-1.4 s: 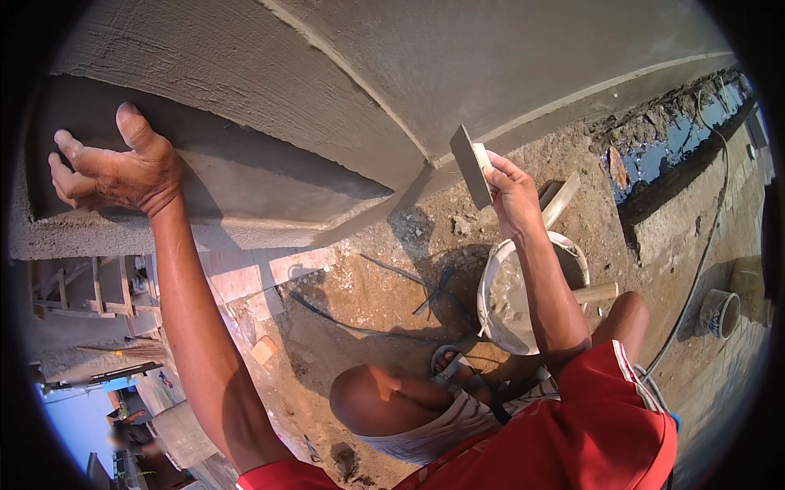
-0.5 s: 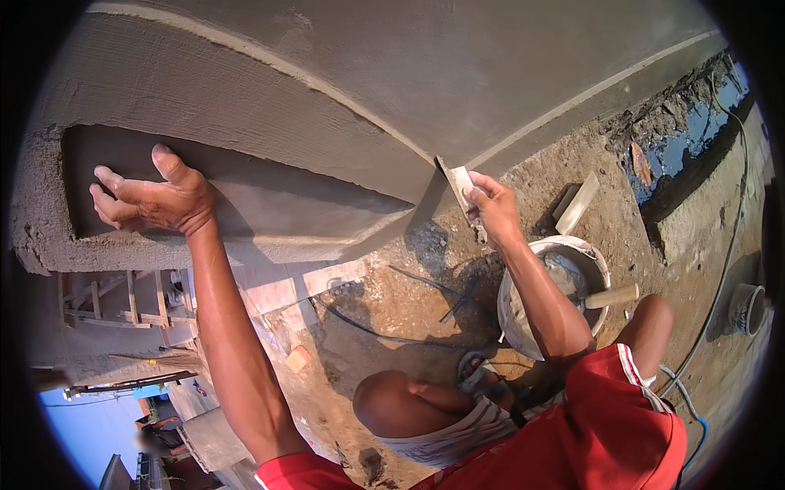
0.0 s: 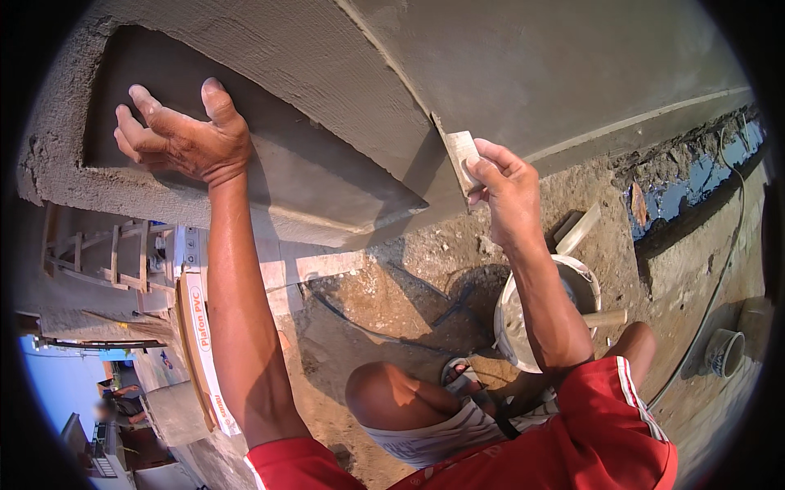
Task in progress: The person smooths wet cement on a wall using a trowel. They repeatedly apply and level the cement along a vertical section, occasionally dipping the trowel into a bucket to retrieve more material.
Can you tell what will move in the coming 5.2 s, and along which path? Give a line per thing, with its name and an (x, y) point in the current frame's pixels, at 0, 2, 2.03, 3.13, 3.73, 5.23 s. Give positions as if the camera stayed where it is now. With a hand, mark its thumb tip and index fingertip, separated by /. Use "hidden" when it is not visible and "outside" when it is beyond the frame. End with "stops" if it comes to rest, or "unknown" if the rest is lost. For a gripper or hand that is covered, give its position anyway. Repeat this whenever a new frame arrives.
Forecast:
small rectangular plastering trowel: (457, 159) (428, 191) (420, 200) (418, 190) (420, 132) (482, 177)
right hand: (472, 162)/(473, 145) (422, 202)/(433, 205) (416, 209)/(426, 210) (411, 203)/(430, 202) (415, 151)/(443, 149) (489, 168)/(484, 162)

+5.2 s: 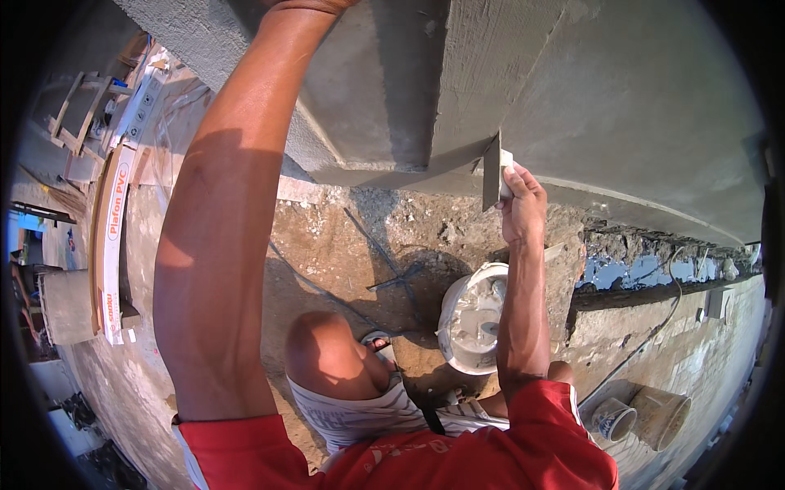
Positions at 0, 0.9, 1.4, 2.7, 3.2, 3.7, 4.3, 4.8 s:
small rectangular plastering trowel: (495, 171) (620, 85) (479, 192) (498, 167) (578, 123) (460, 175) (442, 165) (411, 176)
right hand: (508, 168)/(502, 160) (660, 66)/(642, 40) (488, 199)/(487, 186) (510, 171)/(509, 156) (592, 136)/(590, 110) (456, 183)/(463, 184) (436, 173)/(442, 176) (405, 180)/(413, 183)

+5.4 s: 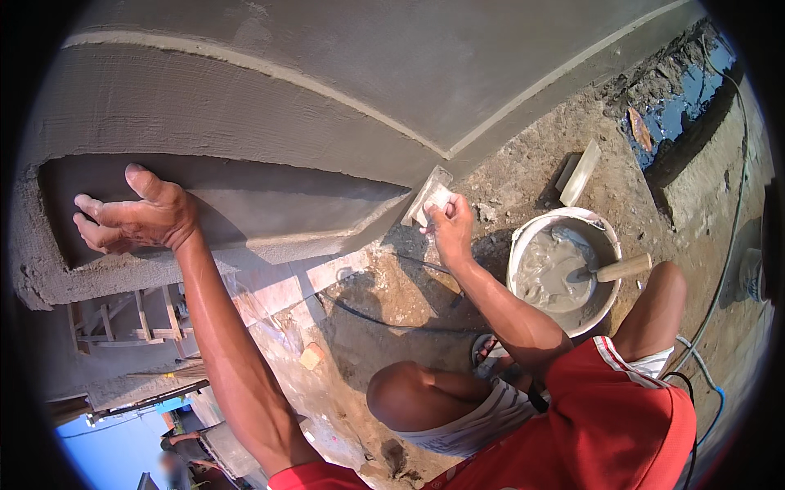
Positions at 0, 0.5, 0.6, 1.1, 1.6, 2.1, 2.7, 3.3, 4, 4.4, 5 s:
small rectangular plastering trowel: (429, 197) (416, 176) (409, 163) (368, 198) (369, 193) (361, 156) (315, 117) (298, 0) (365, 78) (242, 64) hidden
left hand: (136, 161)/(83, 195) (138, 157)/(82, 196) (141, 151)/(85, 188) (134, 165)/(80, 203) (147, 150)/(88, 183) (149, 149)/(91, 180) (152, 146)/(93, 178) (154, 139)/(96, 169) (152, 162)/(95, 190) (150, 166)/(94, 195) (151, 156)/(96, 189)
right hand: (427, 203)/(434, 200) (416, 184)/(427, 182) (407, 173)/(420, 170) (370, 209)/(383, 203) (369, 201)/(388, 190) (354, 177)/(374, 155) (320, 150)/(333, 117) (307, 4)/outside (393, 80)/(369, 33) (284, 62)/(251, 24) unknown

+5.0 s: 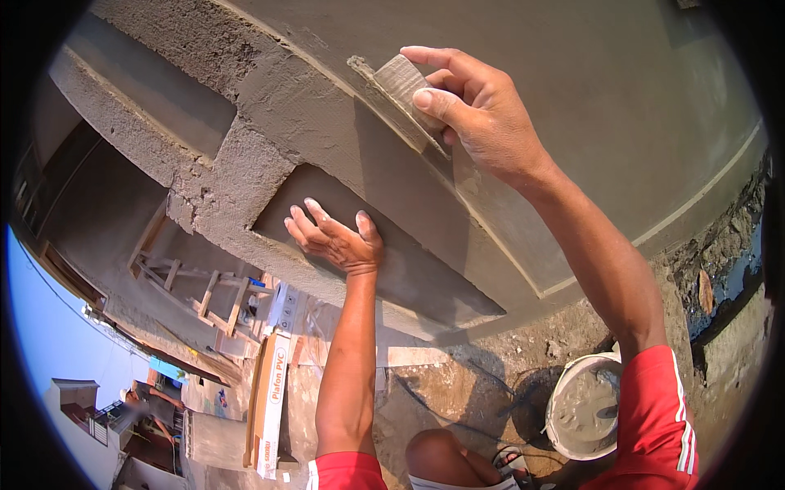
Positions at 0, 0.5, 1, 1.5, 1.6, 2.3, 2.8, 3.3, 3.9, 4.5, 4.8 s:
small rectangular plastering trowel: (400, 98) (421, 154) (539, 284) (486, 255) (476, 241) (531, 259) (550, 282) (552, 311) (480, 237) (437, 294) (527, 238)
right hand: (418, 98)/(405, 61) (441, 161)/(427, 125) (548, 288)/(544, 265) (485, 275)/(500, 262) (473, 260)/(488, 248) (544, 275)/(525, 256) (556, 305)/(549, 274) (557, 324)/(565, 303) (478, 256)/(513, 226) (443, 308)/(466, 267) (535, 243)/(544, 198)

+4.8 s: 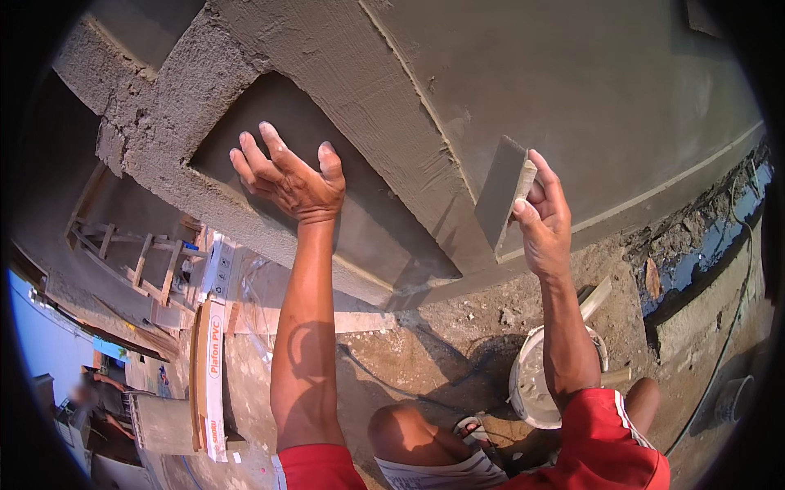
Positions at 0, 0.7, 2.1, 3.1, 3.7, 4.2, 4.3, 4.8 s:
small rectangular plastering trowel: (507, 192) (503, 233) (492, 213) (436, 180) (422, 159) (423, 154) (457, 204) (376, 89)
right hand: (518, 198)/(526, 155) (510, 231)/(510, 205) (498, 225)/(503, 198) (458, 201)/(443, 185) (455, 169)/(429, 159) (452, 172)/(427, 167) (474, 222)/(457, 215) (416, 104)/(385, 93)

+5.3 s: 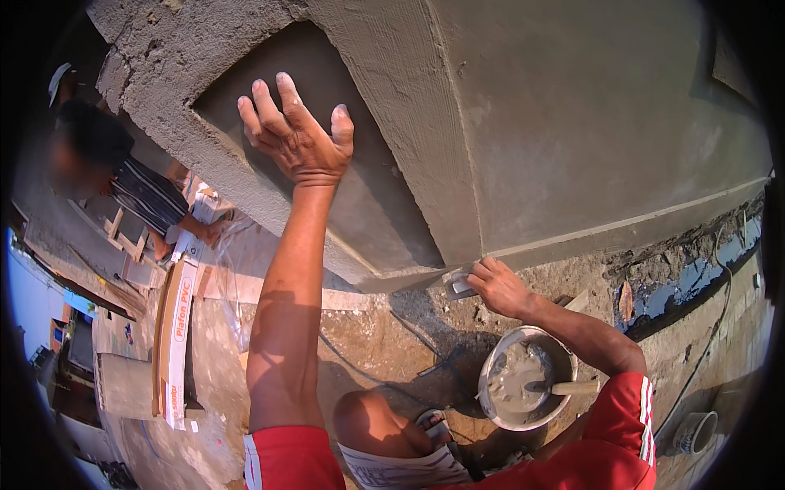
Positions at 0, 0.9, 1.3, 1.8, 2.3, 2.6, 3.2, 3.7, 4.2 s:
small rectangular plastering trowel: (464, 282) (463, 220) (461, 227) (501, 282) (503, 268) (496, 272) (497, 233) (509, 190) (502, 171)
right hand: (479, 287)/(471, 278) (463, 227)/(475, 231) (453, 236)/(468, 236) (500, 284)/(502, 269) (509, 270)/(507, 261) (501, 269)/(501, 261) (506, 230)/(505, 217) (520, 185)/(519, 168) (513, 177)/(515, 147)

